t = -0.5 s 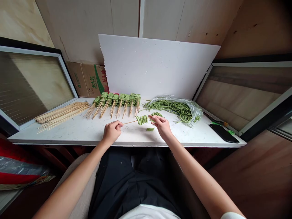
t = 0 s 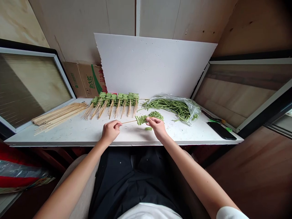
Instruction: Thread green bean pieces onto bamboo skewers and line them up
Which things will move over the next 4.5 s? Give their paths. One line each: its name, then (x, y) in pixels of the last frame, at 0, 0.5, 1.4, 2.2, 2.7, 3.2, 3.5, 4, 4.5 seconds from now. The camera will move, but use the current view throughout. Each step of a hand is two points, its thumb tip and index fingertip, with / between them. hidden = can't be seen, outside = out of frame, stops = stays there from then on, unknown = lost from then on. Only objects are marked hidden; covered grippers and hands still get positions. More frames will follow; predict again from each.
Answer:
green bean piece: hidden (149, 128) (155, 115) (152, 117) stops
right hand: (147, 119)/(148, 121) (149, 126)/(149, 126) (156, 114)/(152, 114) (154, 115)/(151, 116) (152, 116)/(150, 116) (152, 117)/(150, 117) (153, 115)/(151, 115) (153, 115)/(152, 117) (152, 115)/(151, 118)

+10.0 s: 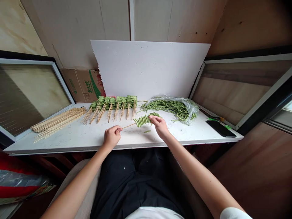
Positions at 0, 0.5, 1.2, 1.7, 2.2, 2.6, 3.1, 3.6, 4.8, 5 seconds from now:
green bean piece: (147, 131) (147, 131) (148, 127) (152, 118) (151, 119) (151, 120) (149, 120) (148, 120) hidden hidden
right hand: (150, 117)/(149, 117) (152, 115)/(148, 116) (147, 127)/(148, 128) (154, 115)/(152, 118) (153, 115)/(151, 117) (153, 116)/(151, 116) (151, 117)/(151, 117) (150, 118)/(149, 118) (157, 111)/(151, 114) (157, 111)/(151, 114)

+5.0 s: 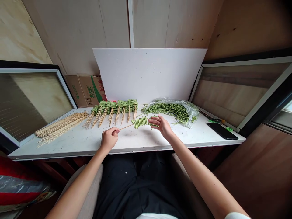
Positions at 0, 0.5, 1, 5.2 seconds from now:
right hand: (158, 114)/(151, 118) (148, 123)/(147, 124) (148, 123)/(148, 123) (153, 120)/(149, 122)

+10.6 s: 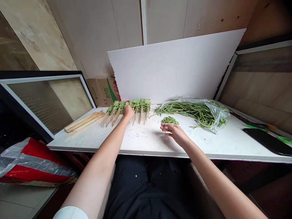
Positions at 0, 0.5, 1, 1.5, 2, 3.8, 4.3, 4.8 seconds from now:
bamboo skewer with green bean pieces: (131, 106) (133, 106) (132, 106) (133, 107) (133, 107) (122, 106) hidden hidden

